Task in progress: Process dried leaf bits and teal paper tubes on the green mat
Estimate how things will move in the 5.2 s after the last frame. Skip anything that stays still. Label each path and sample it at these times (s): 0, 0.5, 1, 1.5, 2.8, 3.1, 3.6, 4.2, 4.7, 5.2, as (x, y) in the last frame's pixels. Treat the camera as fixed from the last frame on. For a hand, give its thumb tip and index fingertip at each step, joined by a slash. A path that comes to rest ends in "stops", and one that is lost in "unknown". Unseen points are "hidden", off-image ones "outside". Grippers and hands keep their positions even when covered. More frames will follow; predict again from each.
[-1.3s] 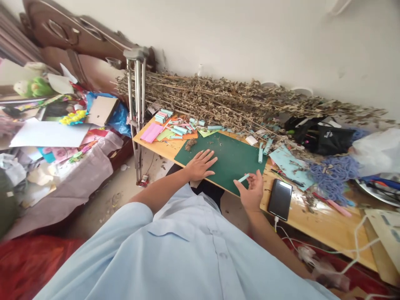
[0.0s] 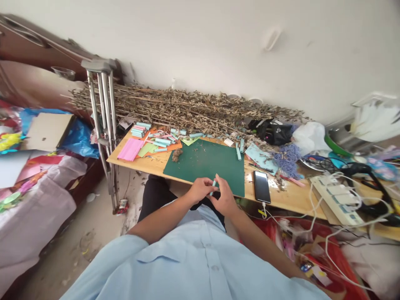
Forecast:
short teal paper tube: (214, 186) (210, 191) (208, 195) (208, 199) (206, 196) (208, 195) (210, 193) (178, 172) hidden hidden
left hand: (222, 187)/(216, 188) (215, 191)/(212, 191) (214, 196)/(211, 196) (214, 203)/(209, 200) (212, 196)/(209, 194) (213, 196)/(212, 194) (213, 198)/(213, 194) (180, 176)/(181, 173) (128, 139)/(132, 136) (135, 131)/(141, 130)
right hand: (211, 193)/(218, 175) (207, 198)/(215, 178) (205, 203)/(211, 182) (205, 207)/(213, 187) (203, 204)/(211, 183) (206, 205)/(217, 180) (219, 190)/(214, 187) (215, 175)/(216, 173) (214, 176)/(213, 175) (214, 176)/(213, 176)

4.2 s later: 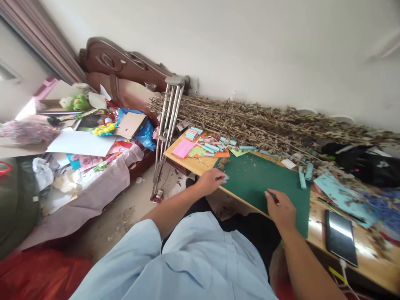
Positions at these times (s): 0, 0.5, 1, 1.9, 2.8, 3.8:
left hand: (226, 182)/(228, 179) (183, 137)/(186, 135) (189, 132)/(193, 132) (188, 131)/(190, 127) (231, 192)/(235, 191) (208, 142)/(208, 141)

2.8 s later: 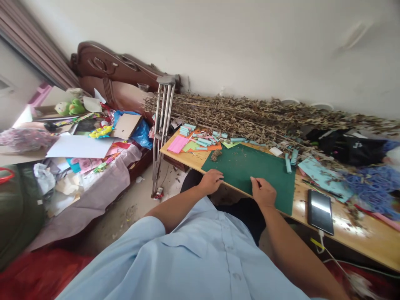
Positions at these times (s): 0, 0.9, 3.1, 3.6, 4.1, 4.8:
left hand: (223, 181)/(227, 180) (199, 137)/(200, 136) (260, 184)/(290, 180) unknown
right hand: (253, 178)/(253, 181) (252, 180)/(253, 183) (253, 179)/(253, 183) (252, 179)/(252, 183) (254, 179)/(253, 184) (241, 145)/(244, 142)

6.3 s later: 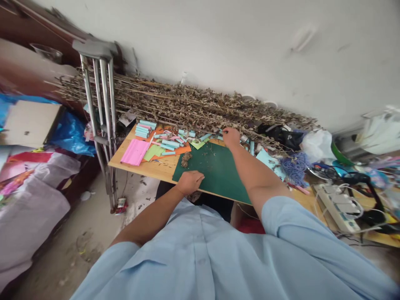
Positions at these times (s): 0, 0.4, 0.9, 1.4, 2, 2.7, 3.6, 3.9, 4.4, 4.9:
slim teal paper tube: (221, 137) (224, 147) (218, 181) (220, 189) (209, 176) (206, 170) stops
small clump of dried leaves: hidden hidden hidden hidden hidden hidden (187, 159) (213, 176) (223, 179) (223, 179)
left hand: (203, 177)/(203, 179) (203, 177)/(203, 178) (218, 180)/(218, 176) (222, 190)/(222, 189) (210, 177)/(211, 175) (201, 170)/(201, 166) (190, 168)/(188, 161) (220, 181)/(216, 173) (224, 180)/(223, 173) (226, 180)/(223, 175)
right hand: (223, 133)/(221, 132) (224, 149)/(225, 147) (219, 183)/(215, 180) (217, 189)/(214, 186) (222, 186)/(220, 188) (221, 188)/(221, 190) (221, 188)/(220, 191) (226, 182)/(224, 177) stops

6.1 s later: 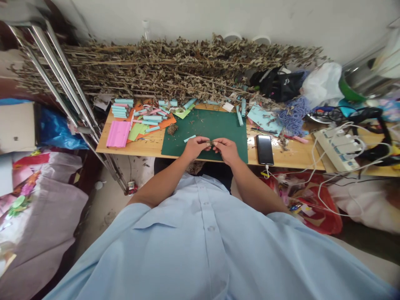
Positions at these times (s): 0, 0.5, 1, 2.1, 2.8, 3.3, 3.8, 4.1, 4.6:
right hand: (213, 141)/(213, 142) (219, 133)/(219, 135) (225, 133)/(220, 131) (211, 143)/(209, 142) (222, 137)/(222, 137) (227, 137)/(222, 137) (221, 138)/(219, 137) (211, 144)/(209, 141) (210, 144)/(208, 144)

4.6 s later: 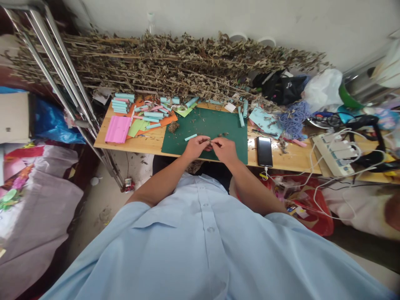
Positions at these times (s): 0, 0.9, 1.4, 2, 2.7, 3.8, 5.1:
right hand: (212, 143)/(209, 144) (231, 136)/(229, 137) (233, 137)/(230, 135) (214, 143)/(209, 141) (214, 145)/(210, 146) (218, 134)/(218, 134) (213, 144)/(210, 144)

